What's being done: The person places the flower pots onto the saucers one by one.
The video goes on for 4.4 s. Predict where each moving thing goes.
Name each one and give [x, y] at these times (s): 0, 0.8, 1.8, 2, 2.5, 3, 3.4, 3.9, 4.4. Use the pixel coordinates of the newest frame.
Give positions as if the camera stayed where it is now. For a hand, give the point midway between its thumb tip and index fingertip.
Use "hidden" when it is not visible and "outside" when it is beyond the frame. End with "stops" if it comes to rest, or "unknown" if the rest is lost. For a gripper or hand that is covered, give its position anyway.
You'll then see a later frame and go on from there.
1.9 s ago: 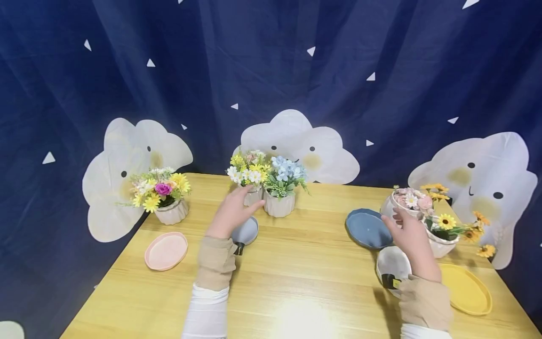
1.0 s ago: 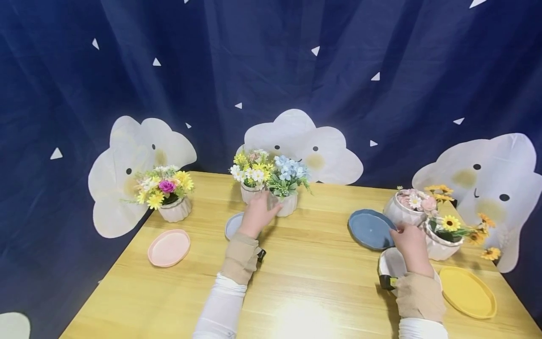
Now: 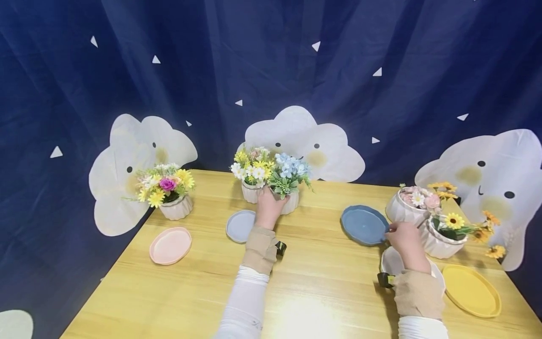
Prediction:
white pot with blue flowers: [287, 187] [286, 186] [309, 182] [327, 187] [354, 198] [362, 203] [365, 204] [365, 207] [365, 209]
left hand: [277, 191] [281, 189] [308, 185] [322, 190] [348, 202] [356, 206] [358, 209] [357, 211] [358, 213]
right hand: [389, 233] [380, 234] [379, 233] [378, 232] [380, 235] [377, 232] stops

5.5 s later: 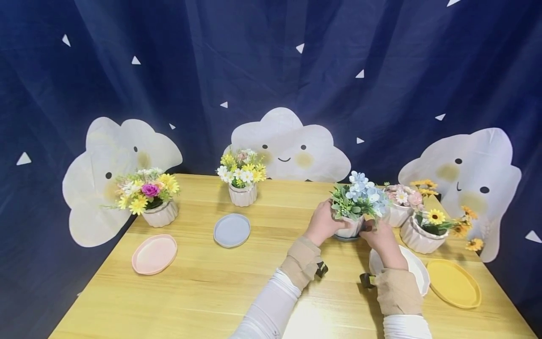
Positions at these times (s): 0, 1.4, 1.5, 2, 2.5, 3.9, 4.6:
left hand: [344, 212] [324, 209] [326, 213] [356, 245] [368, 269] [370, 260] [369, 260]
right hand: [362, 232] [399, 224] [402, 223] [417, 221] [429, 214] [409, 211] [394, 208]

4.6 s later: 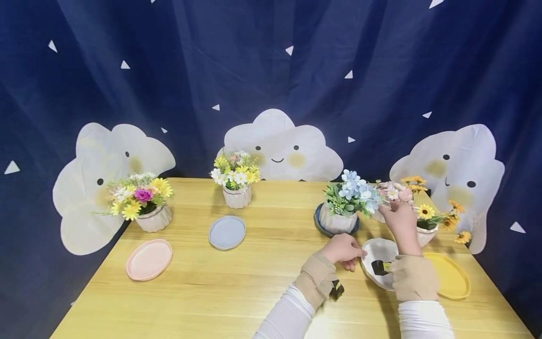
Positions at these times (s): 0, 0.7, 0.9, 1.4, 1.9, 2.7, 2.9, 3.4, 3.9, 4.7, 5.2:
right hand: [386, 205] [388, 204] [388, 204] [392, 203] [392, 203] [392, 201] [391, 199] [393, 197] [393, 192] stops

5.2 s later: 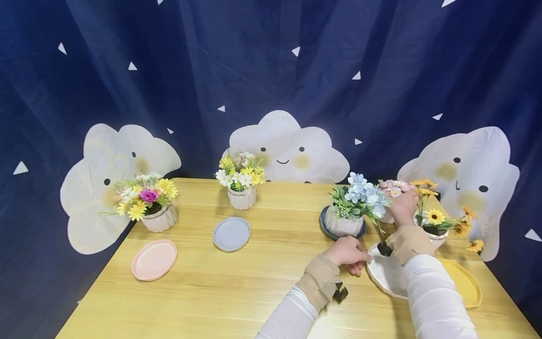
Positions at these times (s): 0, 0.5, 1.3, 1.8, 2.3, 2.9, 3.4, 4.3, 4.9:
white pot with pink flowers: [393, 198] [398, 190] [406, 181] [423, 185] [430, 200] [429, 226] [414, 248] [402, 258] [400, 260]
right hand: [399, 193] [401, 184] [410, 172] [427, 174] [435, 189] [437, 217] [424, 239] [412, 250] [407, 253]

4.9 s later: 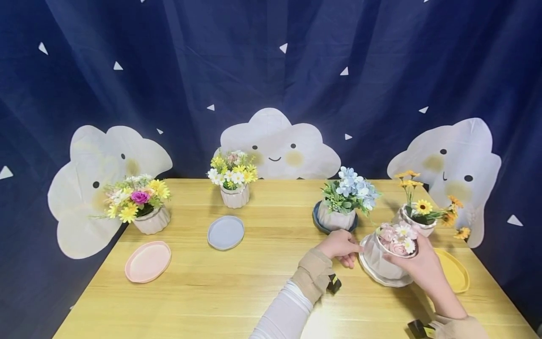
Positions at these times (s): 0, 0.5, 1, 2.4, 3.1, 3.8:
left hand: [361, 252] [361, 252] [361, 252] [360, 251] [359, 245] [382, 244]
right hand: [397, 244] [398, 246] [396, 246] [414, 255] [452, 251] [466, 256]

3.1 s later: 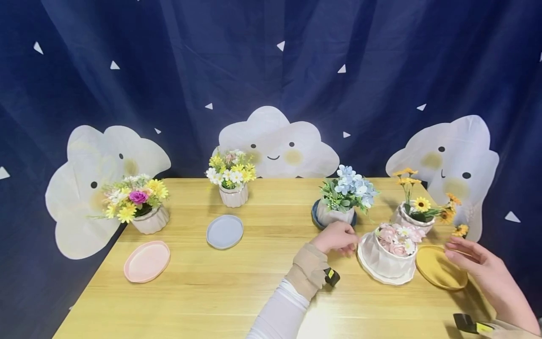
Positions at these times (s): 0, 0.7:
left hand: [358, 243] [380, 242]
right hand: [450, 249] [464, 253]

